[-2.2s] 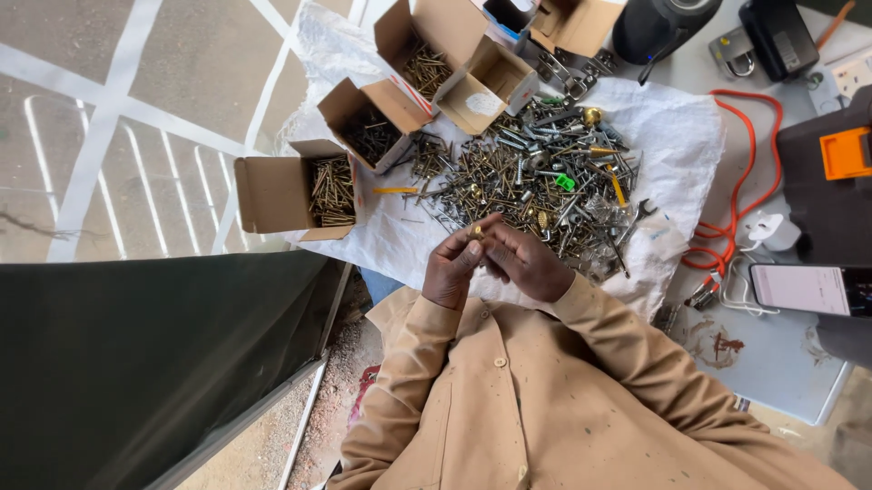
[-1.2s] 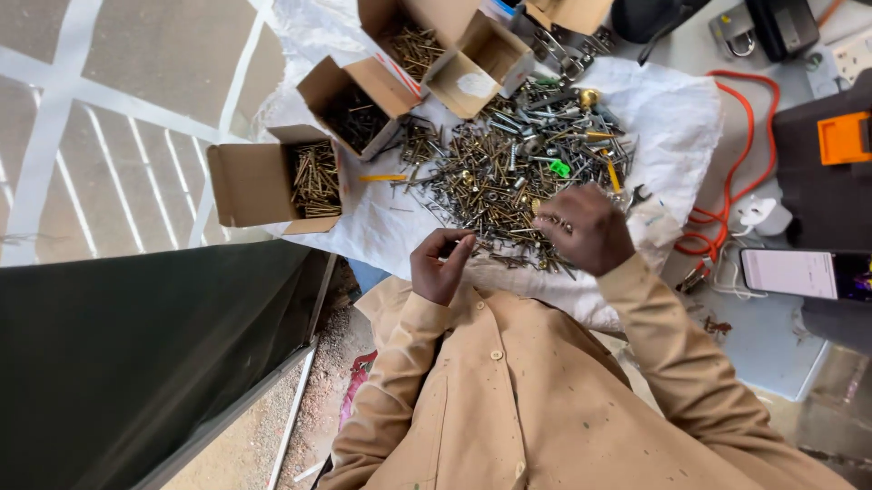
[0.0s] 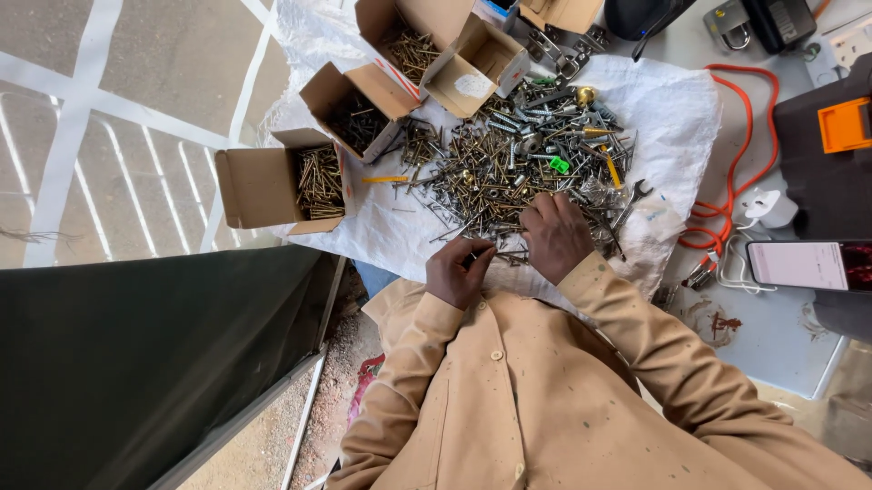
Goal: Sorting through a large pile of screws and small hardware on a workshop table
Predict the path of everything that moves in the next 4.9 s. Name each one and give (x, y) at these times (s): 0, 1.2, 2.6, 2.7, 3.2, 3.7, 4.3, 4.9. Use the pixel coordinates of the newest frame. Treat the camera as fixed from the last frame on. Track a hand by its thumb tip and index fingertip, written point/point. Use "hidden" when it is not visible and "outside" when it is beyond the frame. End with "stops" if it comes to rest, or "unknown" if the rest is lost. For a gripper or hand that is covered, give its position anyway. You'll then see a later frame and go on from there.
small bunch of brass screws: hidden hidden (473, 227) (475, 228) (484, 225) (500, 222) (465, 221) (488, 231)
left hand: (494, 250)/(492, 244) (492, 233)/(488, 226) (479, 228)/(476, 224) (481, 229)/(477, 225) (495, 226)/(486, 218) (508, 229)/(499, 215) (469, 222)/(464, 220) (494, 234)/(488, 230)
right hand: (526, 234)/(530, 225) (492, 237)/(495, 225) (544, 198)/(546, 190) (547, 193)/(545, 188) (532, 206)/(523, 203) (505, 230)/(501, 222) (527, 220)/(525, 213) (497, 234)/(489, 227)

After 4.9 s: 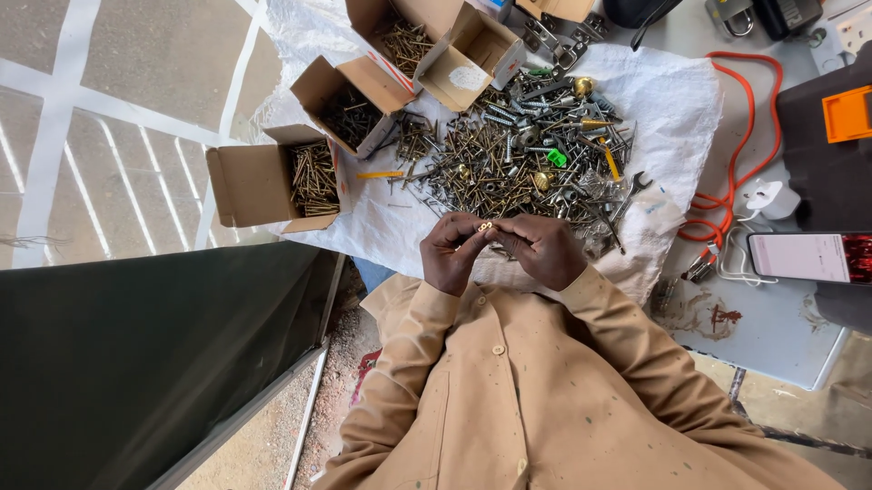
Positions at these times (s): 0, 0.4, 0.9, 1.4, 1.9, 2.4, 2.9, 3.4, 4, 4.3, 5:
small bunch of brass screws: (485, 226) (487, 226) (460, 118) hidden hidden hidden hidden hidden hidden hidden hidden
left hand: (491, 229)/(485, 225) (492, 230)/(485, 220) (467, 222)/(458, 209) (437, 232)/(434, 227) (469, 214)/(461, 207) (476, 200)/(473, 190) (480, 198)/(481, 192) (493, 196)/(492, 192) (465, 208)/(469, 212) (470, 216)/(472, 218) (474, 218)/(475, 219)
right hand: (494, 230)/(486, 222) (492, 229)/(487, 229) (459, 126)/(469, 141) (438, 61)/(445, 61) (584, 195)/(582, 196) (501, 217)/(514, 204) (508, 216)/(515, 209) (556, 201)/(550, 197) (571, 212)/(568, 205) (582, 225)/(582, 214) (554, 180)/(569, 156)

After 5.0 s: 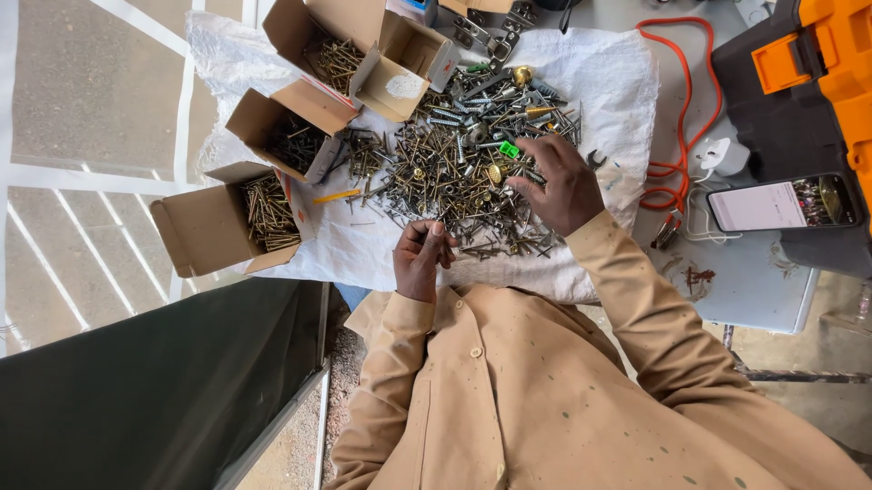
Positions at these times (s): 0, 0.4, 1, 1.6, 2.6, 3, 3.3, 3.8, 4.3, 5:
handful of dark screws: hidden hidden hidden (423, 238) (467, 244) (464, 242) (466, 241) (448, 242) stops
left hand: (436, 225)/(437, 226) (439, 224)/(440, 226) (436, 228)/(437, 229) (425, 226)/(430, 226) (475, 247)/(464, 231) (478, 244)/(472, 223) (445, 224)/(464, 214) (429, 221)/(451, 219) (435, 223)/(458, 219) (441, 222)/(456, 216)
right hand: (506, 175)/(517, 149) (520, 259)/(533, 229) (523, 234)/(528, 229) (515, 174)/(513, 172) (476, 235)/(471, 231) (470, 250)/(476, 255) (470, 256)/(477, 254) (535, 190)/(536, 182) (521, 194)/(523, 188) (507, 188)/(508, 188)

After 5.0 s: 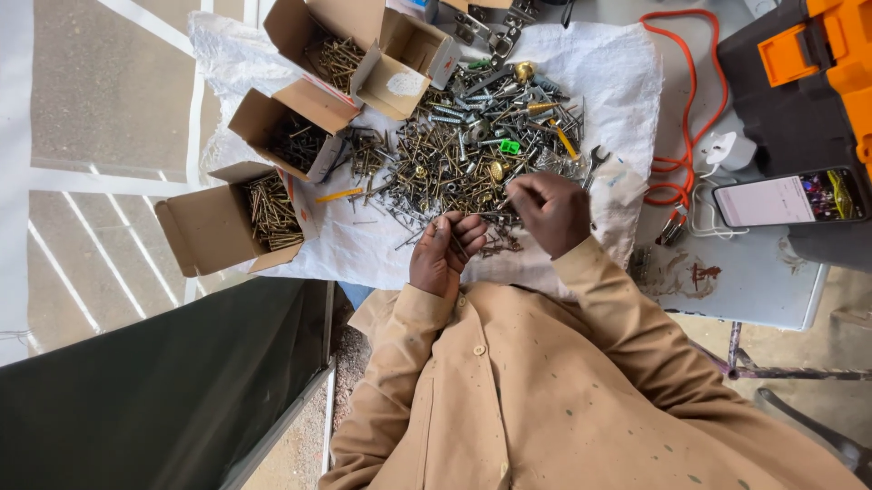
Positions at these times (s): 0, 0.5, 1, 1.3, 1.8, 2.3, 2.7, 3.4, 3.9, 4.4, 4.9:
right hand: (509, 186)/(510, 185) (525, 181)/(528, 175) (524, 175)/(529, 175) (525, 165)/(526, 164) (477, 220)/(477, 223) (462, 250)/(474, 249) (457, 240)/(461, 239) (495, 188)/(501, 187) (495, 198)/(492, 197) (483, 198)/(482, 187) (499, 212)/(504, 199)

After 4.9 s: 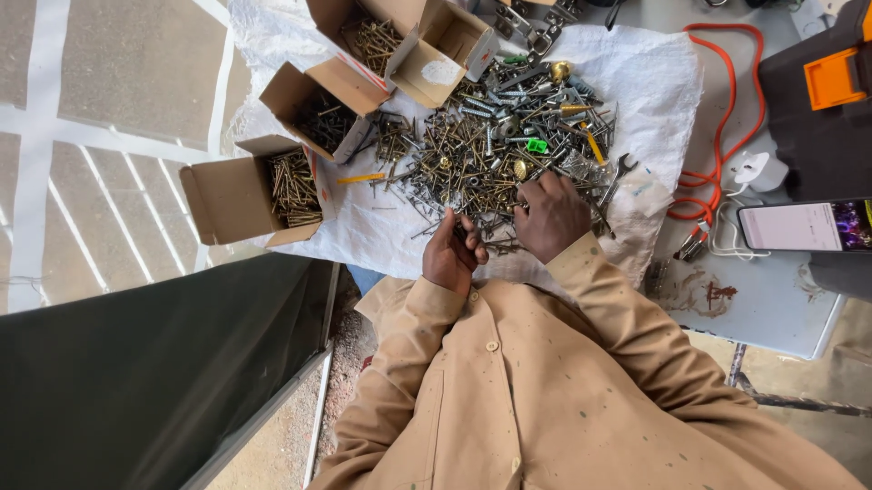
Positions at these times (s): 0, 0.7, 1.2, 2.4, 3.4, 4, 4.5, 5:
handful of dark screws: (462, 235) (469, 233) (437, 240) (443, 239) (465, 239) (452, 243) stops
left hand: (447, 210)/(472, 225) (453, 210)/(482, 216) (426, 212)/(446, 235) (433, 208)/(449, 231) (451, 208)/(476, 229) (427, 208)/(454, 232) (431, 206)/(457, 230) (437, 203)/(462, 230)
right hand: (519, 212)/(526, 199) (514, 210)/(520, 206) (548, 193)/(553, 188) (541, 234)/(547, 234) (484, 236)/(490, 231) (483, 235)/(478, 218) (559, 205)/(555, 200) (556, 203)/(556, 203)

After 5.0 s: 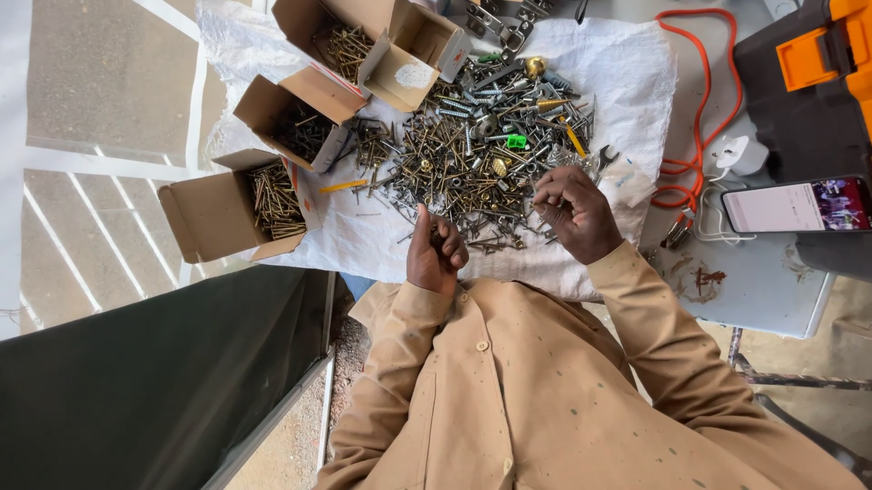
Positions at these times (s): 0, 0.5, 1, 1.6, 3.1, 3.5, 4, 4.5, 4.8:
handful of dark screws: (439, 241) (448, 237) (450, 234) (444, 241) (464, 239) (440, 241) (392, 251) (387, 258) (383, 259)
left hand: (417, 206)/(445, 231) (427, 211)/(453, 227) (438, 212)/(463, 225) (428, 209)/(453, 231) (454, 214)/(479, 228) (436, 217)/(451, 235) (384, 232)/(398, 242) (380, 239)/(394, 248) (374, 241)/(389, 250)
right hand: (535, 199)/(535, 199) (465, 234)/(463, 230) (458, 235)/(461, 239) (589, 206)/(595, 208) (480, 243)/(485, 238) (571, 203)/(576, 193) (545, 192)/(547, 176) (535, 178)/(541, 171) (496, 207)/(495, 180)

